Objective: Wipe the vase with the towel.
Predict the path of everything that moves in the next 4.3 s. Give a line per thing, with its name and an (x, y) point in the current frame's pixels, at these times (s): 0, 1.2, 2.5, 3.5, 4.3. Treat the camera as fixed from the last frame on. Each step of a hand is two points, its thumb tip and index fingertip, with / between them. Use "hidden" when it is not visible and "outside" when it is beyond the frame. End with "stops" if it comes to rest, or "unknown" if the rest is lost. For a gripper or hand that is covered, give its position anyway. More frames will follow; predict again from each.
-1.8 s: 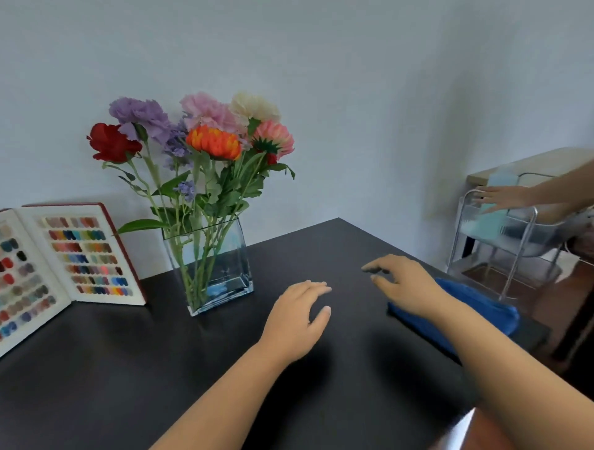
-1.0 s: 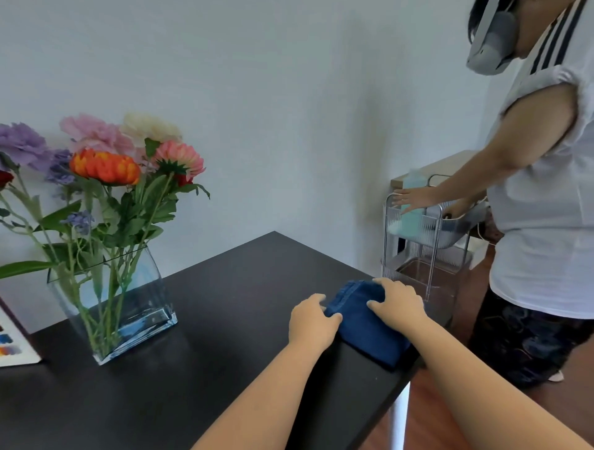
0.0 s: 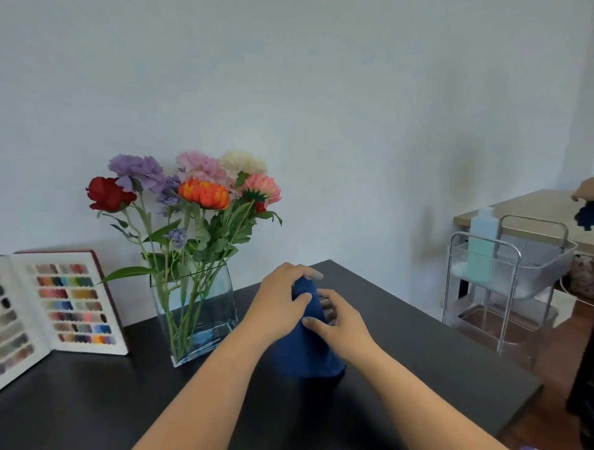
blue towel: (304, 339) (219, 301) (182, 308) (228, 306) (240, 326)
left hand: (306, 293)/(322, 276) (152, 275)/(154, 283) (155, 279)/(159, 290) stops
right hand: (302, 318)/(308, 293) (223, 286)/(222, 270) (187, 302)/(174, 288) (219, 290)/(218, 286) (250, 324)/(234, 310)

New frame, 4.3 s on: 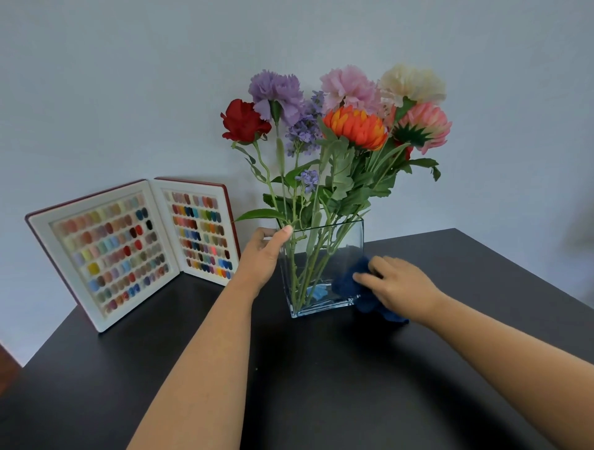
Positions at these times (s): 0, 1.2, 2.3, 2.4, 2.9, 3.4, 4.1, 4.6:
blue towel: (362, 290) (302, 299) (305, 306) (320, 304) (305, 304) (352, 296) (334, 286) (386, 299)
left hand: (290, 226)/(284, 238) (288, 219)/(286, 232) (290, 223)/(287, 233) (289, 222)/(286, 232) (287, 219)/(286, 229) (287, 218)/(283, 226) (288, 220)/(286, 230) (288, 222)/(286, 232)
right hand: (376, 292)/(361, 274) (313, 304)/(298, 292) (317, 306)/(301, 295) (317, 284)/(302, 274) (313, 318)/(294, 310) (371, 312)/(352, 301) (317, 321)/(297, 311) (383, 280)/(364, 269)

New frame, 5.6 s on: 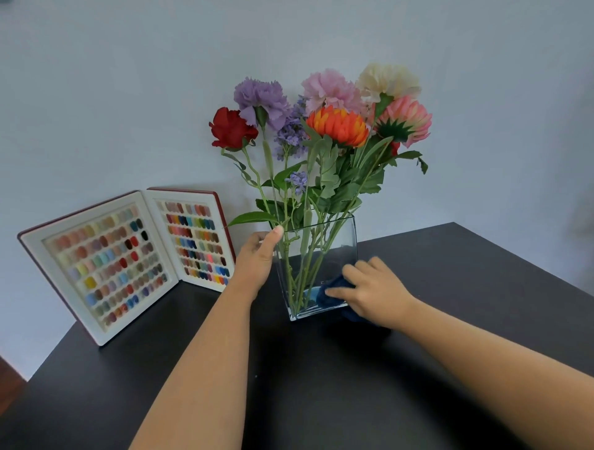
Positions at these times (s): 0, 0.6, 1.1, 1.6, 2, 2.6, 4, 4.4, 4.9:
blue towel: (342, 292) (321, 293) (317, 312) (329, 293) (330, 295) (349, 275) (359, 278) (369, 319) (378, 332)
right hand: (350, 299)/(331, 290) (313, 266)/(295, 257) (305, 292)/(285, 285) (309, 331)/(291, 320) (331, 283)/(308, 270) (352, 257)/(329, 247) (365, 253)/(350, 247) (371, 292)/(373, 297) (378, 307)/(367, 309)

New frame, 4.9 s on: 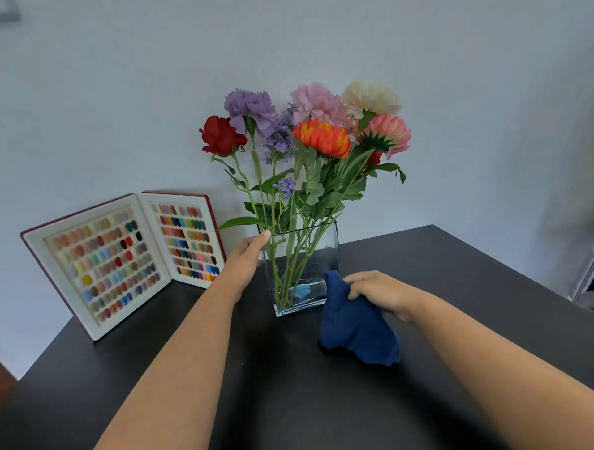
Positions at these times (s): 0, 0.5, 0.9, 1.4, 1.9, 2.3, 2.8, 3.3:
blue towel: (355, 323) (340, 286) (344, 309) (364, 323) (523, 347) outside outside outside
left hand: (268, 231)/(267, 237) (329, 282)/(321, 262) (335, 295)/(333, 287) (376, 266)/(388, 264) (498, 301)/(509, 269) outside outside outside/(574, 358)
right hand: (355, 300)/(345, 302) (347, 262)/(342, 235) (354, 279)/(353, 248) (387, 302)/(376, 233) (556, 319)/(561, 307) outside outside outside

